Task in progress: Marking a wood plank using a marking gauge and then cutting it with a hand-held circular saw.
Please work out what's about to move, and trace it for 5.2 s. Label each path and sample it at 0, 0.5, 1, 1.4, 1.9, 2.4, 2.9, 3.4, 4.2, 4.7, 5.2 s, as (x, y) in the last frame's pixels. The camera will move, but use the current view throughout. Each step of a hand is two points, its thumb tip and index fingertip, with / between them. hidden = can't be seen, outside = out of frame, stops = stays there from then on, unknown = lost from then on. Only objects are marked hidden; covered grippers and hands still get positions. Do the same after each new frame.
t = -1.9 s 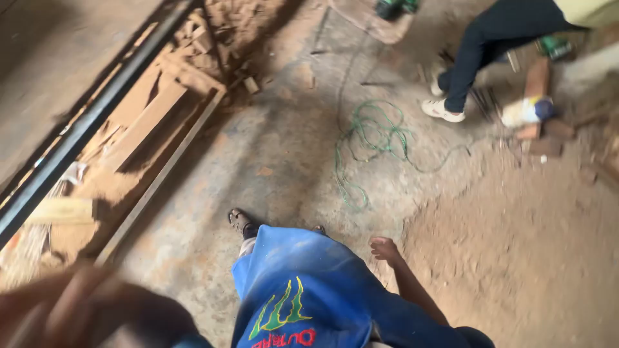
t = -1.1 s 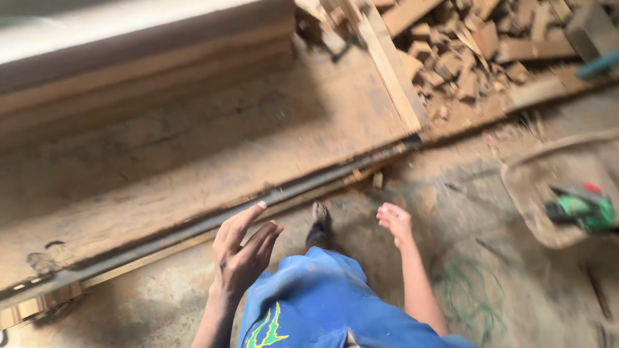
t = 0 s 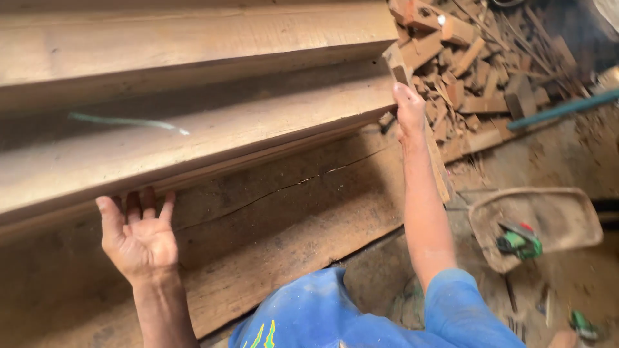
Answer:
long wooden plank with a green chalk mark: (193, 130) (207, 150) (153, 146) (197, 142) (224, 230) (294, 220) (335, 218) (339, 227) (383, 200) stops
wooden marking gauge with twin light stems: (398, 62) (398, 62) (398, 62) (398, 62) (398, 62) (398, 62) (398, 62) (398, 62) (409, 93) (382, 67) (496, 244)
left hand: (103, 205)/(112, 185) (92, 221)/(114, 193) (111, 220)/(127, 209) (83, 245)/(113, 207) (153, 279)/(166, 251) (246, 257)/(247, 243) (316, 236)/(315, 232) (320, 246)/(300, 245) (385, 119)/(387, 102) (375, 89)/(367, 86) (449, 232)/(443, 235)
right hand: (398, 88)/(394, 83) (412, 111)/(400, 110) (401, 63)/(386, 72) (430, 95)/(417, 105) (511, 174)/(487, 175) (573, 162)/(535, 159) (508, 154)/(475, 149) (503, 179)/(483, 174) (508, 217)/(492, 210) (529, 263)/(520, 259) (463, 249)/(493, 234)

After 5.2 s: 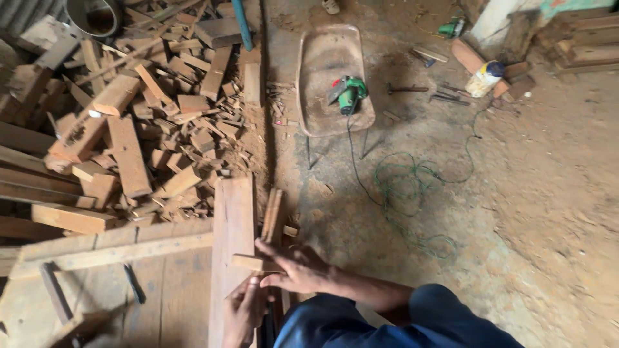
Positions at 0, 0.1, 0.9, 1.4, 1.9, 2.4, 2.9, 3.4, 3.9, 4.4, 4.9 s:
wooden marking gauge with twin light stems: (261, 259) (280, 277) (307, 300) (285, 288) (274, 230) (259, 213) (263, 205) (260, 194) (263, 187) (261, 192) (257, 203)
left hand: (253, 281)/(262, 274) (274, 297)/(282, 288) (274, 331)/(280, 318) (253, 316)/(260, 308) (218, 275)/(210, 267) (233, 271)/(215, 256) (231, 274)/(212, 256) (232, 276)/(213, 257) (222, 236)/(219, 222) (222, 199)/(230, 197) (218, 215)/(232, 204)
right hand: (263, 289)/(259, 243) (281, 307)/(274, 260) (296, 318)/(314, 282) (281, 304)/(289, 275) (264, 234)/(278, 216) (249, 216)/(264, 202) (250, 210)/(266, 201) (246, 200)/(262, 187) (244, 185)/(269, 175) (254, 197)/(272, 184) (252, 207)/(266, 195)

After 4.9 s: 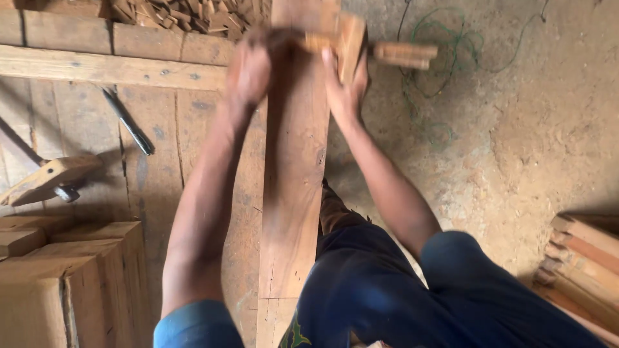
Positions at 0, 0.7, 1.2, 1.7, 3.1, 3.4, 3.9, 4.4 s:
wooden marking gauge with twin light stems: (350, 48) (351, 23) (346, 94) (451, 216) outside outside outside outside
left hand: (268, 50)/(295, 36) (259, 31)/(278, 17) (265, 162)/(265, 136) outside outside outside outside outside
right hand: (326, 51)/(347, 35) (326, 36)/(347, 21) (328, 96)/(354, 72) (441, 216)/(451, 199) outside outside outside outside

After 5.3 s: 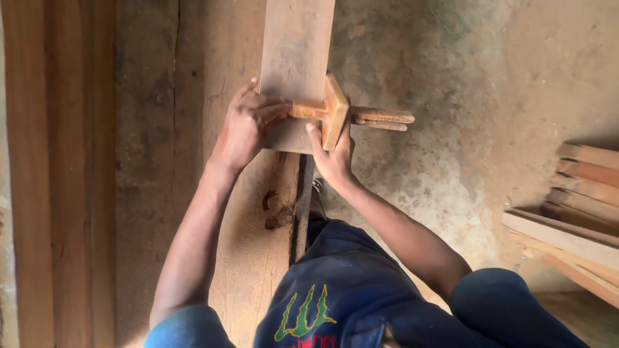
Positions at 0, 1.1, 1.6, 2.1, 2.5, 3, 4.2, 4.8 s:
wooden marking gauge with twin light stems: (335, 112) (343, 123) outside outside stops
left hand: (272, 108)/(285, 103) (330, 155)/(323, 128) (202, 1)/(187, 6) outside outside outside outside outside
right hand: (311, 124)/(335, 102) (343, 146)/(361, 115) outside (440, 23)/(438, 11) outside outside outside outside

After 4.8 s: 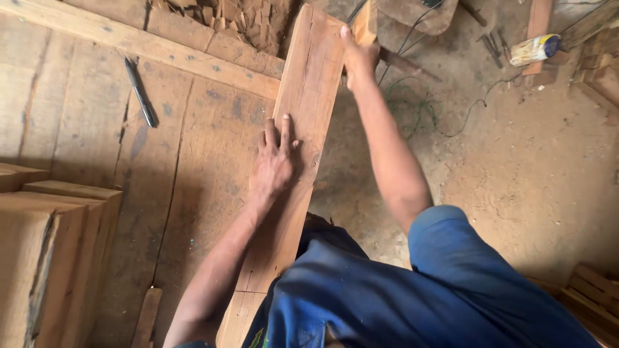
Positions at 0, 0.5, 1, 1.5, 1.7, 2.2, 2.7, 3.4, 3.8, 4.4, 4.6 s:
wooden marking gauge with a single dark stem: (367, 34) (355, 36) (392, 130) (352, 286) (344, 297) outside outside outside outside outside outside
left hand: (297, 143)/(284, 116) (295, 141)/(281, 114) (237, 296)/(227, 277) outside outside outside outside outside outside outside outside
right hand: (343, 33)/(351, 34) (334, 29)/(341, 38) (383, 121)/(393, 110) (344, 273)/(345, 271) (334, 291)/(333, 284) outside outside outside outside outside outside/(342, 337)

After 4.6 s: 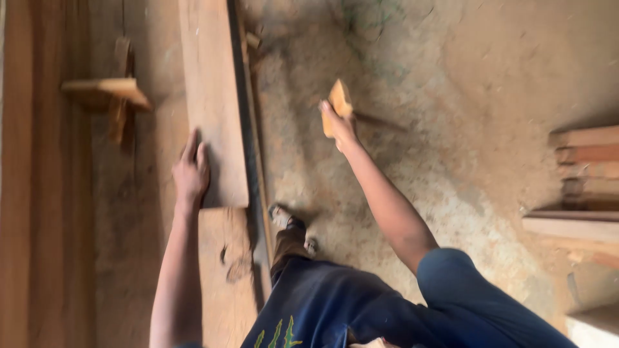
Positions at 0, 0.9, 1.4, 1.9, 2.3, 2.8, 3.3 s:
long wooden plank with a green chalk mark: (215, 97) (197, 12) outside outside outside outside outside
wooden marking gauge with a single dark stem: (339, 107) (386, 124) (373, 69) (377, 59) (354, 55) (332, 4) outside
left hand: (204, 145)/(196, 130) (232, 23)/(192, 1) (216, 27)/(185, 6) (183, 22)/(138, 2) (182, 30)/(139, 17) outside outside
right hand: (325, 106)/(326, 102) (376, 103)/(376, 104) (364, 67)/(363, 70) (366, 53)/(367, 57) (344, 50)/(348, 57) (324, 2)/(325, 10) outside

